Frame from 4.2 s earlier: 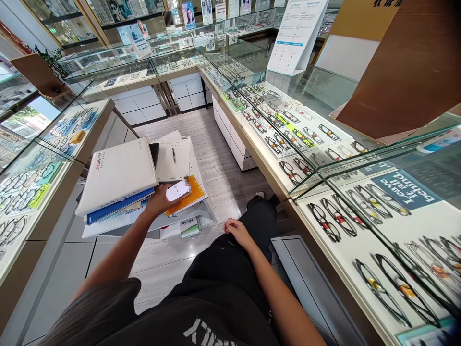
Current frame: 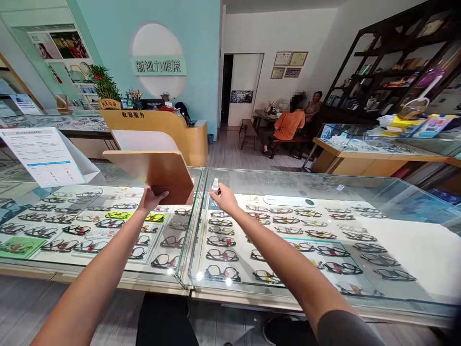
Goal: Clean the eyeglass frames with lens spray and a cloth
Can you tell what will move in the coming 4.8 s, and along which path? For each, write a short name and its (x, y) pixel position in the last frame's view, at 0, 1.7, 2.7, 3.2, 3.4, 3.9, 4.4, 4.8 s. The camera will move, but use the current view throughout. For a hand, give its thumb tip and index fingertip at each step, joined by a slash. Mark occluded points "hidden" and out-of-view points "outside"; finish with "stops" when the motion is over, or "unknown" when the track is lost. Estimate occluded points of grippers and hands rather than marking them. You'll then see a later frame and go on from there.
small lens spray bottle: (215, 187) (214, 195) hidden hidden hidden (82, 222) stops
cream cleaning cloth with red logo: (425, 248) (425, 248) (425, 248) (415, 240) (410, 248) (295, 237) (261, 239) (260, 237)
glass-fronted display case drawer: (94, 283) (94, 283) (94, 283) (94, 283) (94, 283) (94, 283) (94, 283) (119, 288)
right hand: (211, 192)/(216, 194) (209, 200)/(212, 201) (228, 241)/(231, 229) (400, 258)/(402, 260) (395, 255)/(390, 257) (253, 242)/(256, 248) (251, 240)/(251, 241) (299, 240)/(300, 240)

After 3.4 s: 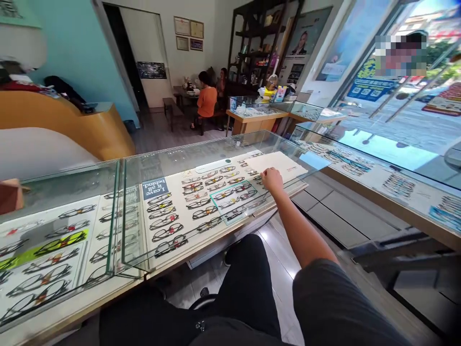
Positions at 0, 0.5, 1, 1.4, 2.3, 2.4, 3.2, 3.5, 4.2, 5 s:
cream cleaning cloth with red logo: (275, 168) (223, 189) (201, 202) (203, 202) (202, 202) (202, 203) (203, 202) (203, 203) (195, 204) (221, 192)
glass-fronted display case drawer: (76, 308) (76, 308) (76, 308) (23, 345) outside outside stops
bunch of black eyeglasses with orange tags: (104, 261) (104, 261) (104, 261) (104, 261) (104, 261) (104, 261) (104, 261) (108, 258) (105, 265) (111, 313)
right hand: (261, 173)/(260, 176) (182, 205)/(185, 208) (175, 204)/(177, 204) (214, 188)/(216, 188) (214, 189)/(216, 190) (213, 189)/(215, 190) (214, 188)/(216, 190) (212, 189)/(214, 191) (209, 190)/(211, 192) (230, 191)/(226, 180)

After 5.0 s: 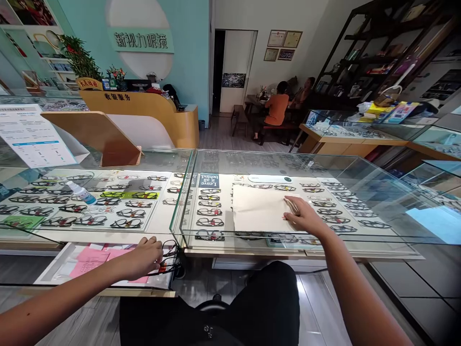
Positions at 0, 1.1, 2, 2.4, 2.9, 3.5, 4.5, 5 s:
cream cleaning cloth with red logo: (268, 209) (269, 210) (280, 213) (278, 212) (276, 212) (283, 206) stops
bunch of black eyeglasses with orange tags: (163, 259) (209, 270) (211, 199) (207, 198) stops
left hand: (157, 265)/(156, 268) (199, 273)/(196, 277) (207, 203)/(202, 205) (210, 204)/(206, 200) (272, 230)/(260, 197) (264, 221)/(259, 188) (159, 236)/(158, 241) (175, 203)/(177, 199)
right hand: (285, 212)/(283, 198) (280, 208)/(289, 194) (292, 212)/(303, 200) (292, 212)/(305, 200) (296, 201)/(298, 193) (295, 200)/(298, 187) (240, 221)/(242, 206) (241, 221)/(242, 206)

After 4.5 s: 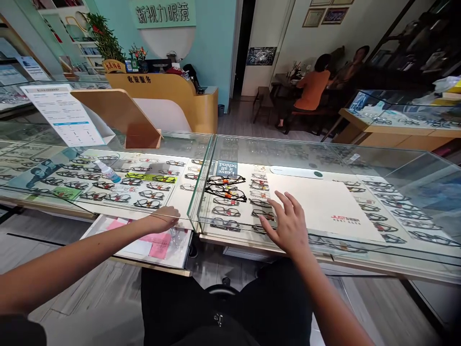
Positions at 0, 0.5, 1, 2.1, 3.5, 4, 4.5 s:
bunch of dark eyeglasses with red tags: (189, 182) (189, 182) (191, 182) (189, 187) hidden (228, 160) (227, 164)
left hand: (176, 220)/(174, 224) (192, 189)/(194, 185) (193, 189)/(192, 187) (191, 191)/(189, 192) unknown
right hand: (261, 215)/(265, 200) (263, 215)/(266, 200) (265, 217)/(266, 203) (263, 216)/(266, 206) (261, 215)/(265, 208) stops

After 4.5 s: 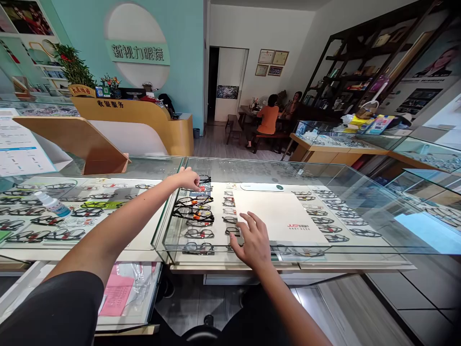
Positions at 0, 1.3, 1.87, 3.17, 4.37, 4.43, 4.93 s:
bunch of thin-rimmed eyeglasses: (168, 187) (168, 187) (168, 187) (173, 188) (146, 226) (143, 238) (131, 281)
left hand: (200, 192)/(195, 189) (122, 294)/(120, 289) (157, 212)/(156, 215) (175, 191)/(174, 189) (145, 230)/(145, 236) (142, 241)/(140, 247) (125, 284)/(121, 291)

